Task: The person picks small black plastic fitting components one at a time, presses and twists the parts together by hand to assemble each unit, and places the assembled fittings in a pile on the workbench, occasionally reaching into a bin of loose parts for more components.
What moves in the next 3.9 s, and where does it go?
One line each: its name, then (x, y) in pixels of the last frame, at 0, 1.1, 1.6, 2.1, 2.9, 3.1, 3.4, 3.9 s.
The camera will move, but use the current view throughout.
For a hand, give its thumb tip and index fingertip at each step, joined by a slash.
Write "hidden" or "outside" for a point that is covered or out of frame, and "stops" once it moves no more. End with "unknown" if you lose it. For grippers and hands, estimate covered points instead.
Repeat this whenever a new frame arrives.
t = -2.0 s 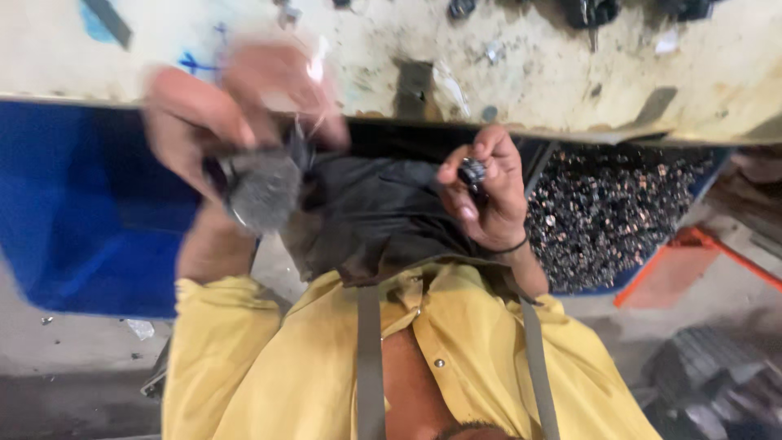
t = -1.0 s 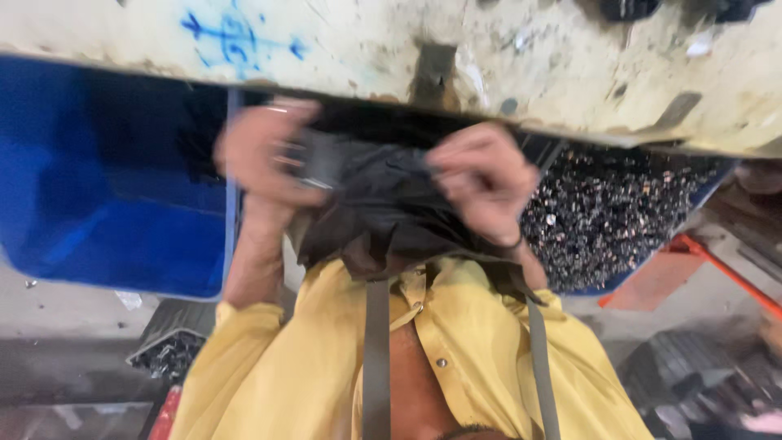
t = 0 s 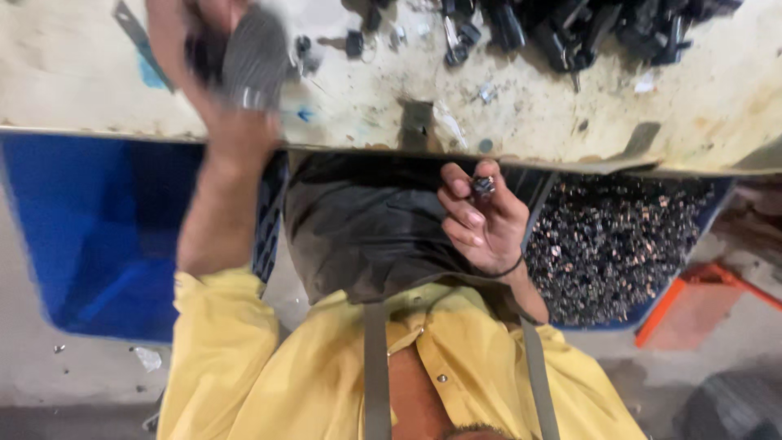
small black round cap: hidden (489, 157) (446, 177) (459, 192) hidden hidden hidden hidden
small black round cap: hidden hidden hidden hidden (508, 189) (538, 176) (516, 183) (491, 200)
right hand: (503, 185)/(488, 173) (510, 164)/(507, 120) (471, 183)/(449, 160) (470, 199)/(481, 175) (521, 182)/(512, 178) (554, 176)/(542, 169) (538, 182)/(520, 172) (511, 201)/(496, 185)

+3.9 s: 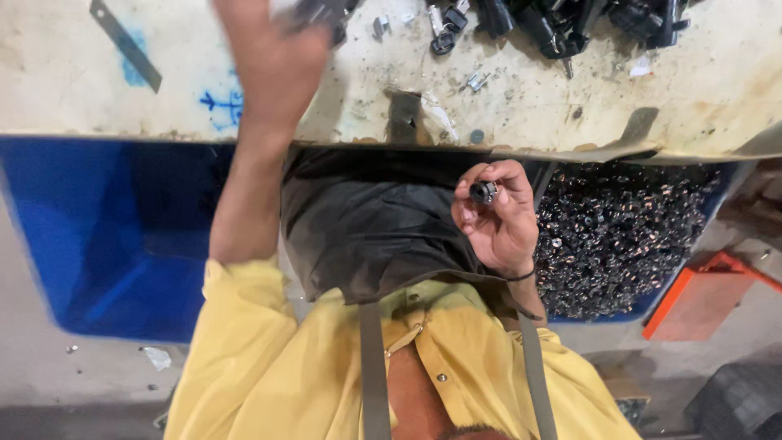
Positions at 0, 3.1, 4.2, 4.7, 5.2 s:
black cylindrical housing: hidden hidden hidden (231, 109) (394, 201)
small black round cap: hidden hidden hidden (441, 171) (447, 191)
right hand: (504, 192)/(489, 177) (532, 176)/(513, 185) (423, 174)/(402, 149) (458, 162)/(435, 159) (467, 201)/(461, 172)

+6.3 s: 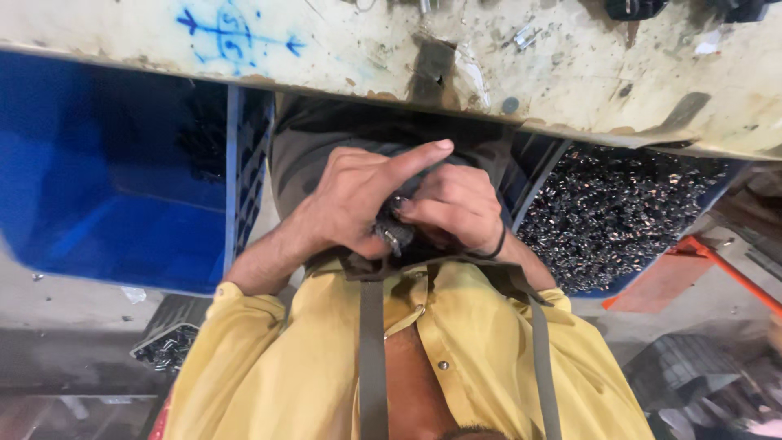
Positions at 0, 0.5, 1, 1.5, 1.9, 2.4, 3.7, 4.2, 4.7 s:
small black round cap: hidden hidden (486, 146) (494, 169) (440, 198) (437, 193) hidden hidden hidden
left hand: (402, 234)/(445, 139) (378, 200)/(390, 125) (240, 123)/(205, 94) (363, 30)/outside (450, 207)/(473, 141) (437, 221)/(483, 126) unknown
right hand: (405, 211)/(408, 201) (418, 191)/(406, 179) (512, 149)/(482, 125) (522, 176)/(511, 150) (451, 198)/(463, 196) (431, 197)/(442, 191) (517, 170)/(498, 152) (500, 190)/(509, 176) (485, 140)/(448, 139)

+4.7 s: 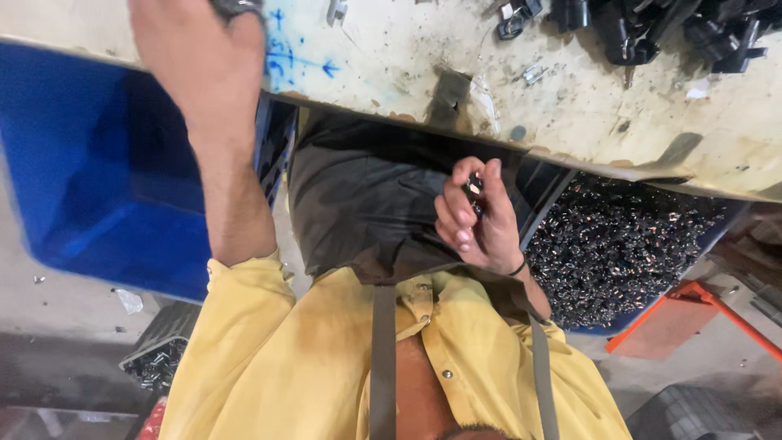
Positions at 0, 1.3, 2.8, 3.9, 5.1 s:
left hand: (245, 20)/outside (456, 237)/(486, 165) unknown
right hand: (494, 163)/(460, 160) (450, 229)/(463, 221) (534, 193)/(507, 176) (438, 223)/(439, 210) (515, 192)/(503, 169)

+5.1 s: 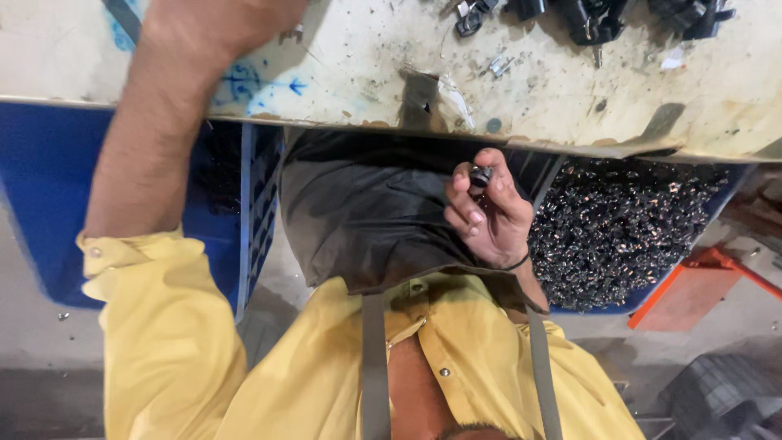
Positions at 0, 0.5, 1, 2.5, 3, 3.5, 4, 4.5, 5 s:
small black round cap: (480, 177) (474, 200) (437, 212) hidden hidden hidden hidden hidden hidden
black cylindrical housing: hidden (375, 160) (430, 214) hidden hidden hidden hidden hidden hidden
small black round cap: hidden hidden hidden (480, 176) (438, 213) (447, 216) (455, 220) (454, 226) (431, 211)
black cylindrical housing: hidden hidden hidden (135, 44) (429, 214) (436, 218) (421, 223) (407, 228) (422, 216)
right hand: (500, 183)/(485, 162) (500, 203)/(494, 186) (438, 217)/(448, 207) (508, 172)/(483, 159) (440, 220)/(451, 207) (457, 224)/(464, 215) (467, 219)/(467, 212) (472, 227)/(472, 218) (431, 216)/(441, 205)

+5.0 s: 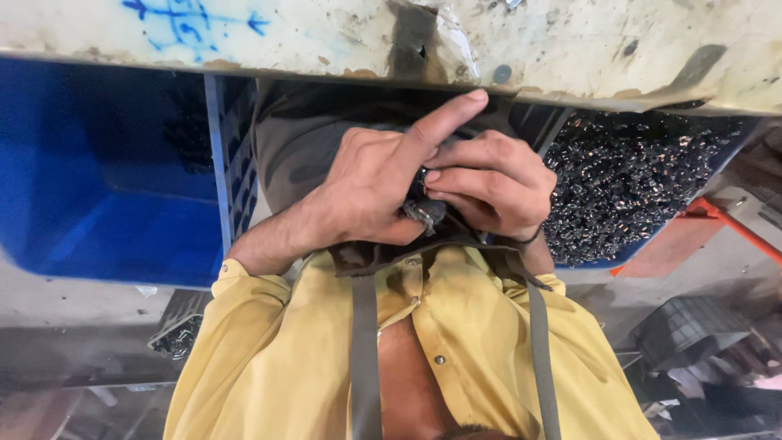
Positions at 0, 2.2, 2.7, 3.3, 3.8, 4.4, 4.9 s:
black cylindrical housing: hidden hidden hidden (385, 54) (425, 163) hidden hidden
small black round cap: hidden hidden hidden (566, 176) (488, 195) hidden hidden
small black round cap: hidden hidden hidden hidden hidden (530, 145) (466, 146)
right hand: (427, 183)/(438, 172) (630, 167)/(637, 173) (717, 237)/(715, 225) (589, 177)/(577, 168) (512, 196)/(512, 181) (549, 146)/(529, 125) (495, 146)/(482, 127)

